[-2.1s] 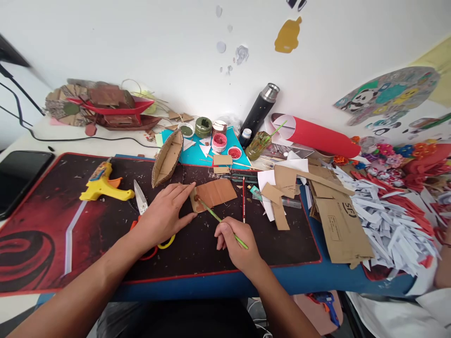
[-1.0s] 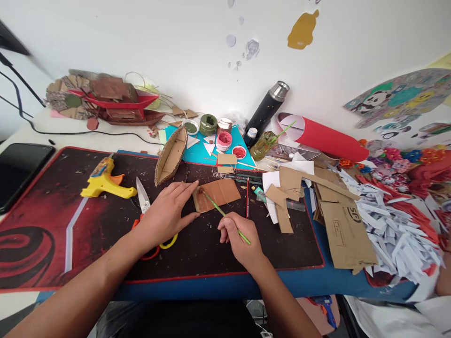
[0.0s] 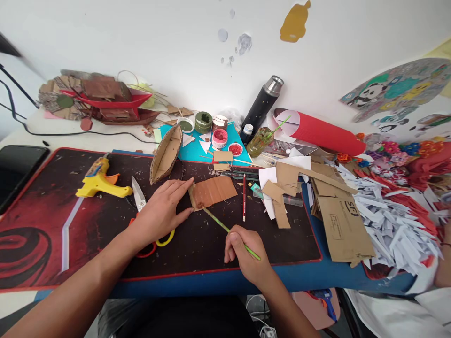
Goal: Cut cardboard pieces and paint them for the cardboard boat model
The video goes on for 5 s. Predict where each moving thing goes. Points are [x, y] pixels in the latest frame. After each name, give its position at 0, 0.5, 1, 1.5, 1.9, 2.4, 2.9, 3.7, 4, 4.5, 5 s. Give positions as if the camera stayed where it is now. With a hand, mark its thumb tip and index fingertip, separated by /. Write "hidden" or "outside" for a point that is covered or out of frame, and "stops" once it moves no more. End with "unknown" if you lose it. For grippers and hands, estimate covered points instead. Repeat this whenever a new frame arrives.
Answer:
green paintbrush: [228, 230] [234, 231] [242, 225] [249, 220] [249, 221] [246, 226] [239, 232] [254, 234] [249, 234] [246, 234] [251, 234]
brown painted cardboard rectangle: [214, 192] [213, 192] [213, 194] [220, 197] stops
left hand: [191, 206]/[196, 179] [192, 206]/[195, 179] [193, 206]/[197, 181] [197, 209]/[205, 188] [201, 200]/[198, 204] stops
right hand: [230, 231]/[227, 254] [238, 230]/[233, 251] [246, 222]/[237, 241] [256, 216]/[238, 222] [255, 216]/[238, 215] [248, 222]/[233, 228] [241, 229]/[227, 238] [258, 226]/[247, 241] [253, 226]/[242, 242] [250, 226]/[241, 243] [258, 224]/[248, 242]

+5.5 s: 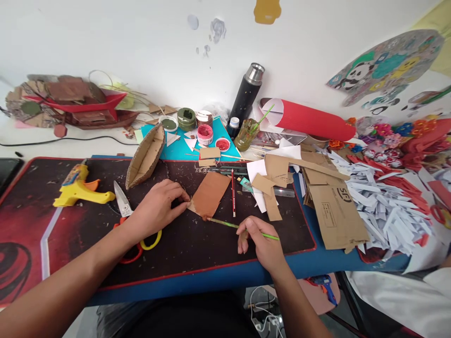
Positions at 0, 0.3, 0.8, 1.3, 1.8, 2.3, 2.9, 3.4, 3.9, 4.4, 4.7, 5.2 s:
green paintbrush: [240, 227] [243, 227] [242, 225] [257, 220] [255, 220] [240, 201] [246, 220] [242, 215] [242, 218] [240, 219] [244, 220] [246, 220]
brown painted cardboard rectangle: [210, 194] [209, 195] [209, 195] [209, 195] [207, 200] [196, 196] [202, 195] [200, 190] stops
left hand: [190, 201]/[187, 204] [190, 201]/[187, 204] [189, 201]/[187, 204] [189, 202]/[186, 206] [191, 220]/[192, 225] [195, 229]/[206, 225] [191, 201]/[211, 173] [194, 199]/[202, 171] stops
right hand: [246, 217]/[239, 235] [250, 215]/[242, 233] [250, 214]/[241, 231] [267, 213]/[255, 224] [263, 211]/[250, 224] [248, 192]/[236, 204] [259, 211]/[244, 225] [250, 208]/[237, 221] [252, 208]/[242, 225] [249, 209]/[239, 226] [255, 210]/[245, 226] [256, 211]/[246, 226]

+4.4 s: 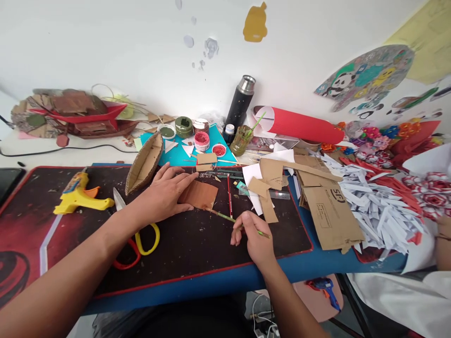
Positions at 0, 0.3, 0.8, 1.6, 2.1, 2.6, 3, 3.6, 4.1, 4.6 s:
green paintbrush: [237, 222] [241, 222] [242, 223] [228, 222] [242, 223] [245, 218] [244, 217] [244, 217] [245, 216] [244, 210]
right hand: [244, 211]/[236, 229] [250, 212]/[242, 228] [251, 212]/[243, 229] [237, 213]/[228, 230] [254, 213]/[243, 230] [256, 207]/[246, 223] [255, 205]/[245, 221] [255, 205]/[246, 224] [256, 205]/[246, 223] [255, 201]/[245, 216]

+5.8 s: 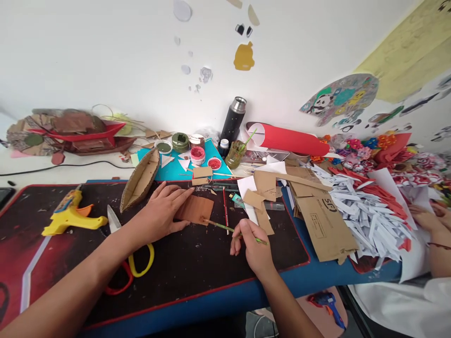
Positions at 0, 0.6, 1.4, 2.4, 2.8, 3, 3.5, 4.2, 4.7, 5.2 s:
green paintbrush: [233, 230] [241, 230] [239, 230] [238, 233] [224, 229] [233, 230] [223, 221] [223, 219] [223, 218] [233, 226]
right hand: [241, 218]/[233, 236] [249, 218]/[241, 234] [248, 218]/[240, 236] [248, 220]/[240, 239] [232, 217]/[225, 235] [242, 219]/[235, 235] [229, 211]/[221, 228] [228, 211]/[221, 226] [230, 210]/[221, 226] [240, 219]/[230, 233]

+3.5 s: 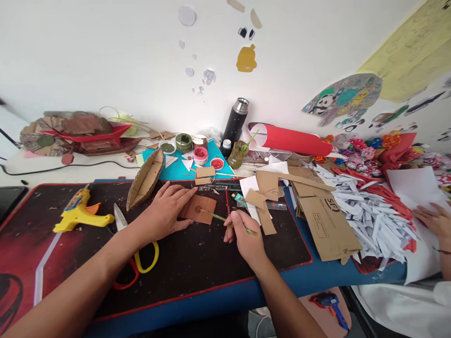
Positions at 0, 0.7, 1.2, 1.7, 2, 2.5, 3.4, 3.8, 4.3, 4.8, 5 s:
green paintbrush: [226, 220] [226, 217] [227, 217] [236, 224] [226, 224] [231, 222] [231, 213] [219, 215] [240, 228] [227, 227] [239, 232]
right hand: [233, 210]/[225, 226] [232, 210]/[224, 225] [233, 209]/[224, 224] [243, 217]/[234, 232] [229, 217]/[221, 232] [235, 216]/[226, 231] [235, 206]/[226, 220] [221, 208]/[213, 224] [245, 219]/[238, 235] [231, 219]/[225, 236] [246, 222]/[239, 238]

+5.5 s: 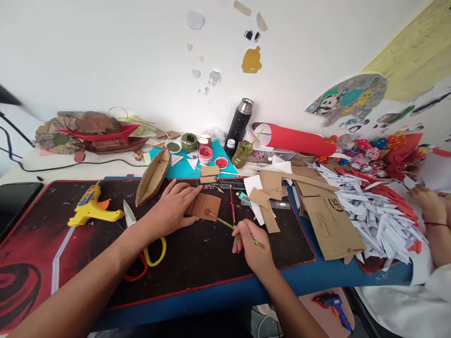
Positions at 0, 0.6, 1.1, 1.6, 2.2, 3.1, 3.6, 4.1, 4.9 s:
green paintbrush: [235, 228] [224, 224] [225, 221] [241, 222] [221, 211] [222, 208] [225, 221] [220, 223] [238, 227]
right hand: [240, 219]/[234, 237] [227, 217]/[221, 232] [229, 212]/[222, 228] [247, 214]/[239, 231] [221, 205]/[215, 219] [221, 202]/[217, 217] [229, 212]/[222, 230] [221, 212]/[217, 230] [243, 217]/[236, 234]

